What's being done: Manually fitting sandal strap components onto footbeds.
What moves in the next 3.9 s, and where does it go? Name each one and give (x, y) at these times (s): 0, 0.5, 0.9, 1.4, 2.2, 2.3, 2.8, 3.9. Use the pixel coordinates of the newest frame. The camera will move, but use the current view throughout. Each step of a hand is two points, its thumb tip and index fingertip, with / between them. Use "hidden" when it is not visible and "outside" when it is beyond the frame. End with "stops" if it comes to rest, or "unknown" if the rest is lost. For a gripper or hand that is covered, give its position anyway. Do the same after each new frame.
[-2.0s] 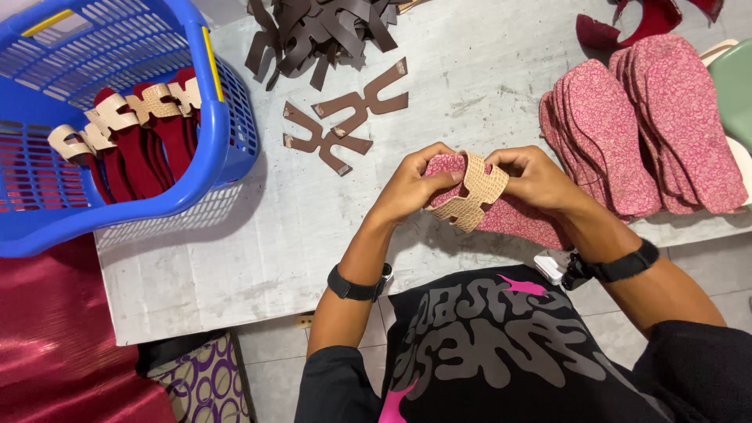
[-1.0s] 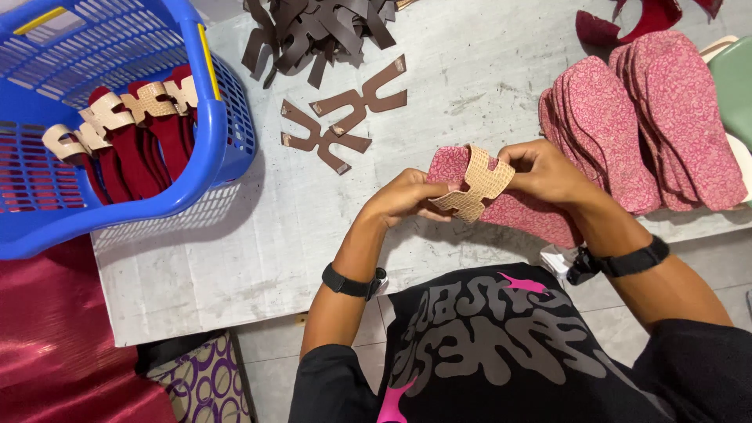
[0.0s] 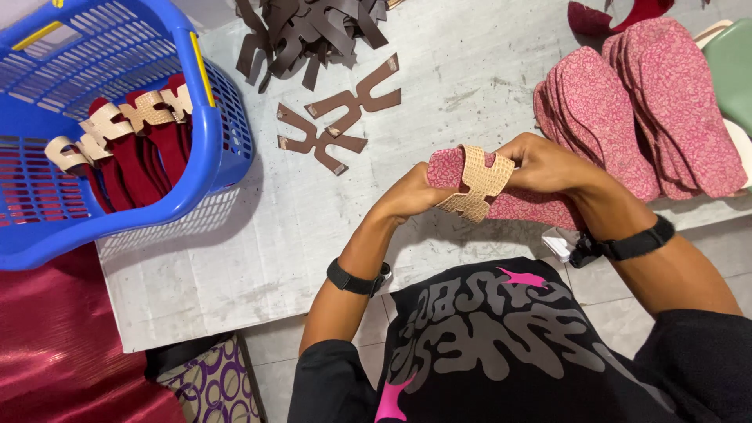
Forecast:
left hand: (460, 193)/(467, 180) (457, 194)/(462, 183) (452, 203)/(458, 196) (456, 198)/(457, 193) (445, 195)/(450, 184) (443, 196)/(447, 186) (449, 188)/(450, 171) (456, 180)/(456, 176)
right hand: (488, 185)/(477, 177) (479, 190)/(470, 182) (480, 192)/(476, 191) (479, 193)/(478, 191) (476, 195)/(470, 194) (478, 192)/(473, 194) (480, 188)/(474, 194) (485, 193)/(474, 194)

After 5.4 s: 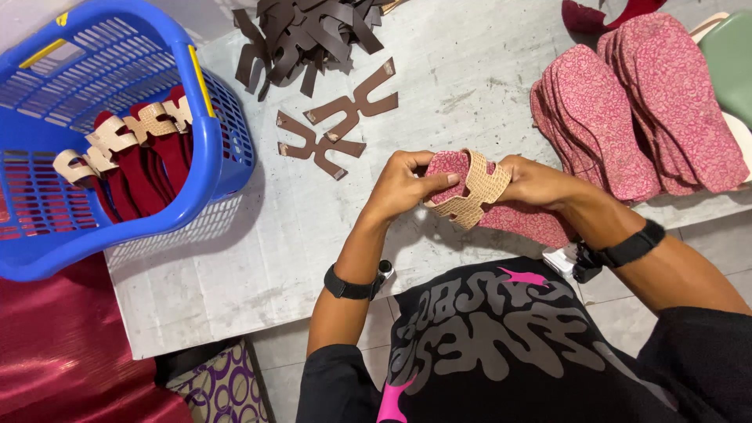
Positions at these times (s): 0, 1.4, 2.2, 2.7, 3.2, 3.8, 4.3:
pink sandal with tan woven strap: (493, 203) (393, 214) (189, 241) (19, 208) (47, 126) (165, 137) (161, 141)
left hand: (456, 179)/(457, 170) (338, 199)/(343, 192) (152, 221)/(158, 208) outside/(2, 145) outside outside/(4, 210) (0, 228)/(9, 218)
right hand: (484, 201)/(474, 201) (398, 211)/(390, 208) (159, 189)/(153, 181) outside (13, 69)/(26, 71) (145, 95)/(150, 86) (102, 88)/(110, 76)

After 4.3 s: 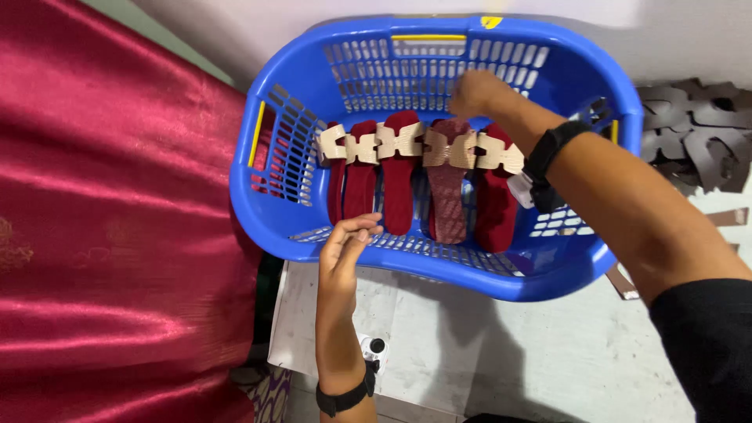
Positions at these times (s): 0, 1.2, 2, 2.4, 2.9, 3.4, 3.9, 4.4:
pink patterned footbed: outside outside outside outside (688, 407) (708, 393) (689, 392) (681, 378)
left hand: (364, 233)/(373, 225) (685, 385)/(681, 380) outside outside outside outside outside (749, 355)/(737, 343)
right hand: (454, 107)/(464, 99) outside outside outside outside outside outside outside

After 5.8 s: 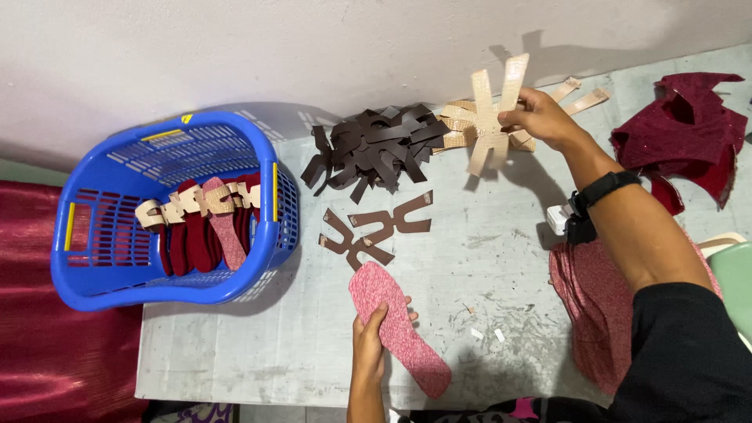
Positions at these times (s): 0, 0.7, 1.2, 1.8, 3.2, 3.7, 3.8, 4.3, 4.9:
pink patterned footbed: (397, 329) (400, 350) (383, 395) (374, 413) outside outside outside outside (355, 414)
cream H-shaped sandal strap: (495, 120) (471, 278) (396, 359) (370, 391) outside outside outside outside outside
left hand: (383, 303)/(393, 295) (396, 330)/(404, 305) (383, 363)/(390, 344) (370, 407)/(373, 382) (354, 411)/(356, 383) (365, 411)/(368, 389) (365, 410)/(370, 391) (360, 400)/(366, 391) (335, 405)/(333, 392)
right hand: (501, 115)/(497, 107) (450, 254)/(443, 265) (386, 336)/(384, 342) (364, 374)/(370, 366) (364, 411)/(374, 403) (365, 413)/(376, 406) (364, 413)/(377, 406) (355, 422)/(363, 408) (389, 390)/(391, 363)

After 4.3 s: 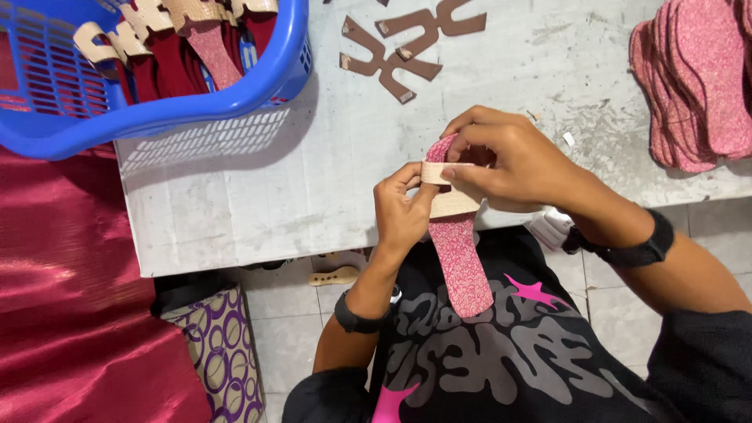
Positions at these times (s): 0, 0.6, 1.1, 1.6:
pink patterned footbed: (455, 229) (444, 170) (497, 133) (505, 120)
cream H-shaped sandal strap: (458, 194) (462, 176) (526, 169) (518, 160)
left hand: (437, 176)/(440, 168) (418, 166)/(415, 153) (493, 156)/(483, 141) (506, 146)/(489, 125)
right hand: (451, 171)/(456, 160) (498, 116)/(494, 90) (561, 130)/(557, 91) (558, 133)/(541, 111)

